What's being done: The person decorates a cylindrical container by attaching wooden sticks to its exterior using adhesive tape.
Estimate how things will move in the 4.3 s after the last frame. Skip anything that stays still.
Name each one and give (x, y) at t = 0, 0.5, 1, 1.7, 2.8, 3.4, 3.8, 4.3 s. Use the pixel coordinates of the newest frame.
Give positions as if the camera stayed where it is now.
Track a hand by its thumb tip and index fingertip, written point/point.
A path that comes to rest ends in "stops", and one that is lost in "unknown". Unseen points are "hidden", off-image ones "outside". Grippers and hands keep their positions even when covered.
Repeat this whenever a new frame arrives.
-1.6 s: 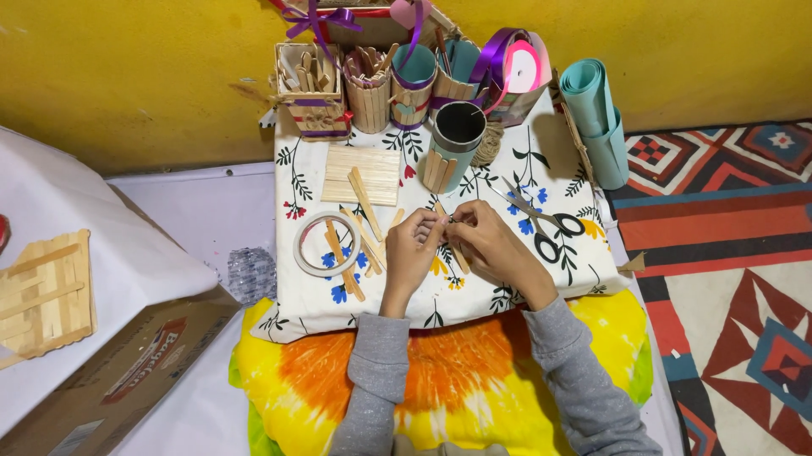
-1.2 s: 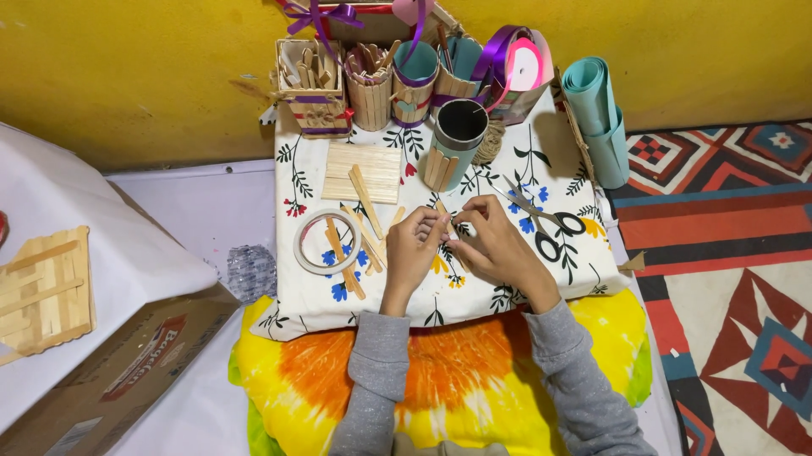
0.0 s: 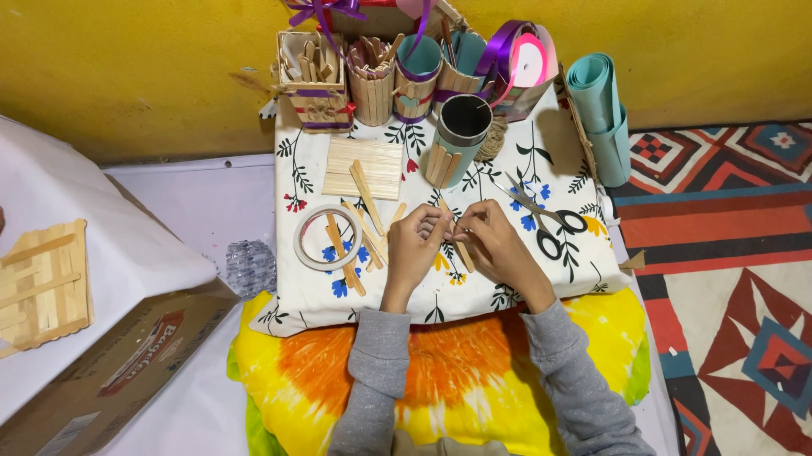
right hand: (458, 236)/(459, 233) (459, 234)/(461, 232) (458, 233)/(464, 227) (455, 241)/(452, 235) (458, 228)/(459, 226) (481, 224)/(481, 223) (559, 195)/(557, 195) (458, 238)/(467, 221)

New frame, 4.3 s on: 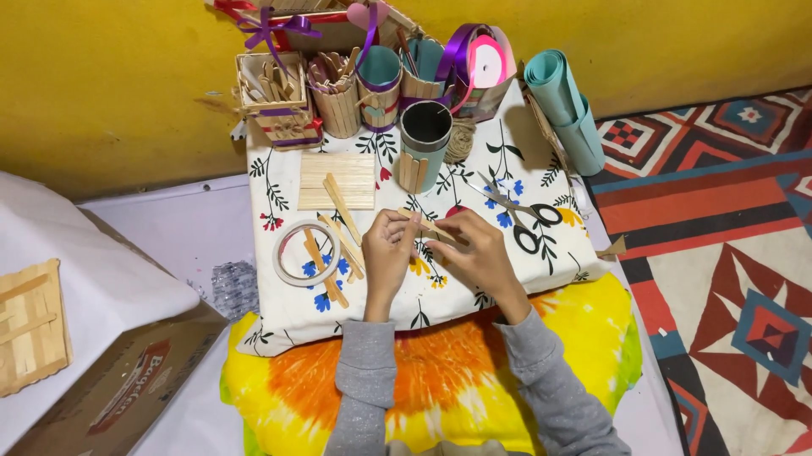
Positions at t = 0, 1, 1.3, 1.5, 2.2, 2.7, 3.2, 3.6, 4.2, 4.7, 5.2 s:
teal cylindrical container with wooden sticks: (421, 148) (421, 148) (421, 148) (421, 148) (422, 160) (430, 221) stops
wooden craft stick: (431, 227) (428, 230) (436, 217) (460, 219) (460, 231) (475, 250) (461, 217) (439, 223) (437, 226) stops
left hand: (417, 217)/(412, 221) (414, 215)/(406, 204) (417, 213)/(416, 202) (416, 200)/(403, 184) (433, 180)/(396, 140) (438, 220)/(394, 196) (463, 273)/(429, 205) (451, 275)/(397, 196) (451, 273)/(400, 198) (452, 273)/(405, 201) (450, 273)/(406, 201)
right hand: (428, 241)/(436, 224) (439, 253)/(436, 240) (455, 219)/(453, 214) (484, 177)/(472, 183) (464, 188)/(456, 202) (475, 215)/(463, 220) (461, 186)/(461, 168) (437, 192)/(435, 175) (434, 196)/(431, 179) (428, 205)/(427, 183) (427, 207)/(426, 182)

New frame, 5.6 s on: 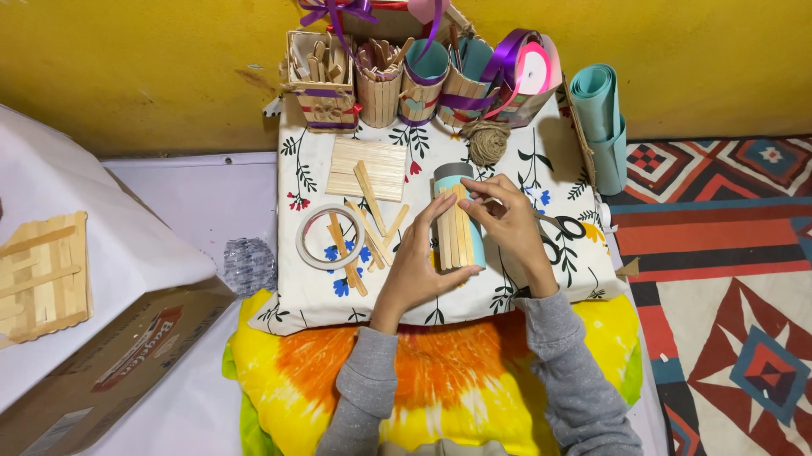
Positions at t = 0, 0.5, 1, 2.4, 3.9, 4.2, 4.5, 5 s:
teal cylindrical container with wooden sticks: (458, 218) (459, 217) (459, 216) (458, 216) (491, 142) (467, 137) (465, 131) (458, 137)
left hand: (480, 271)/(444, 196) (479, 271)/(445, 196) (479, 270)/(448, 197) (481, 267)/(450, 197) (452, 224)/(440, 202) (464, 238)/(457, 225) (466, 244)/(455, 219) (339, 267)/(324, 263)
right hand: (461, 202)/(464, 177) (462, 203)/(466, 178) (459, 207)/(467, 178) (459, 240)/(484, 202) (461, 176)/(500, 120) (440, 172)/(479, 116) (436, 176)/(484, 110) (389, 257)/(386, 247)

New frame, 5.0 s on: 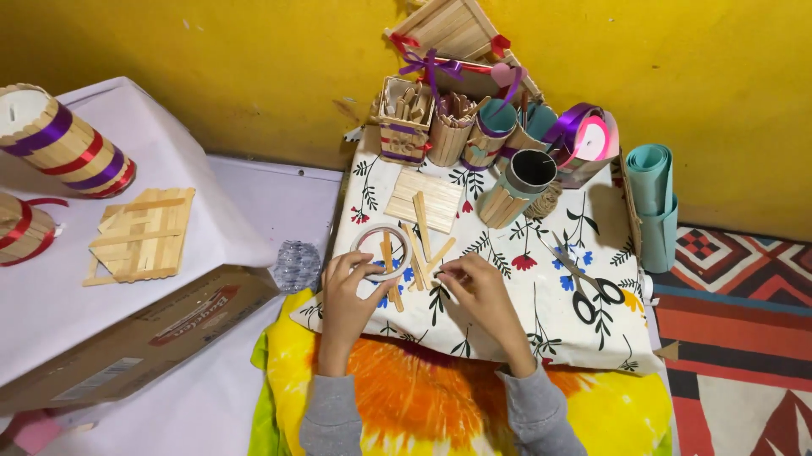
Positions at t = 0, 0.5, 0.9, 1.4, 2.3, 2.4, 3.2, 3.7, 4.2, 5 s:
wooden craft stick: (417, 256) (418, 256) (482, 256) (495, 282) (500, 284) (499, 285) (532, 286) stops
roll of white adhesive tape: (381, 252) (381, 252) (381, 252) (381, 252) (387, 250) (386, 246) (483, 287) (466, 288) stops
left hand: (395, 280)/(382, 273) (398, 279)/(385, 271) (429, 285)/(420, 266) (483, 284)/(478, 273) (420, 270)/(412, 253) (418, 267)/(413, 255) (504, 324)/(490, 294) (488, 321)/(495, 258) (489, 321)/(492, 257) (486, 316)/(488, 265)
right hand: (441, 281)/(440, 271) (421, 270)/(429, 275) (503, 273)/(510, 276) (523, 290)/(520, 283) (517, 291)/(516, 284) (518, 291)/(516, 284) (497, 308)/(495, 299) (482, 307)/(477, 299) (483, 303)/(493, 261) (479, 301)/(486, 272)

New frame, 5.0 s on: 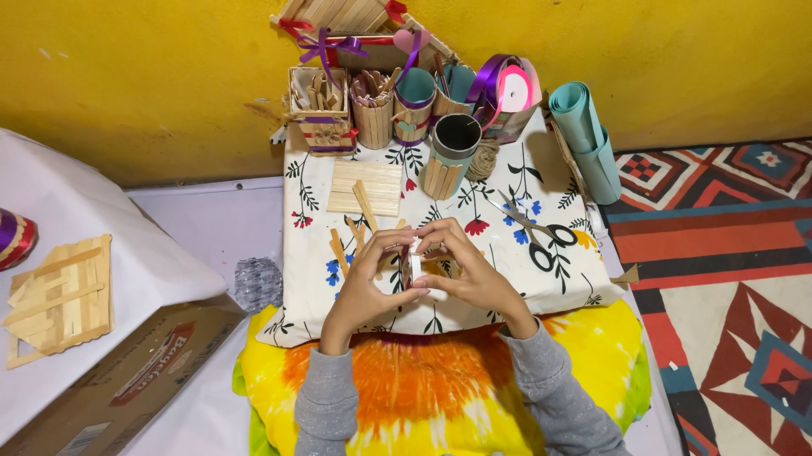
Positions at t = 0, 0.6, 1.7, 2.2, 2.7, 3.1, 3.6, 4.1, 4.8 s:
black-handled scissors: (530, 227) (530, 227) (530, 227) (532, 222) (529, 241) (477, 250) (468, 254) (451, 254) (481, 241)
left hand: (426, 293)/(416, 242) (423, 294)/(415, 250) (425, 288)/(406, 240) (427, 292)/(404, 240) (425, 292)/(403, 241) (423, 298)/(406, 245) (416, 303)/(403, 250) (417, 303)/(406, 251) (430, 294)/(388, 219)
right hand: (415, 280)/(416, 249) (414, 278)/(420, 222) (455, 261)/(448, 240) (550, 251)/(567, 234) (551, 266)/(556, 252) (508, 274)/(509, 247) (511, 271)/(508, 250) (489, 268)/(485, 251) (507, 261)/(509, 235)

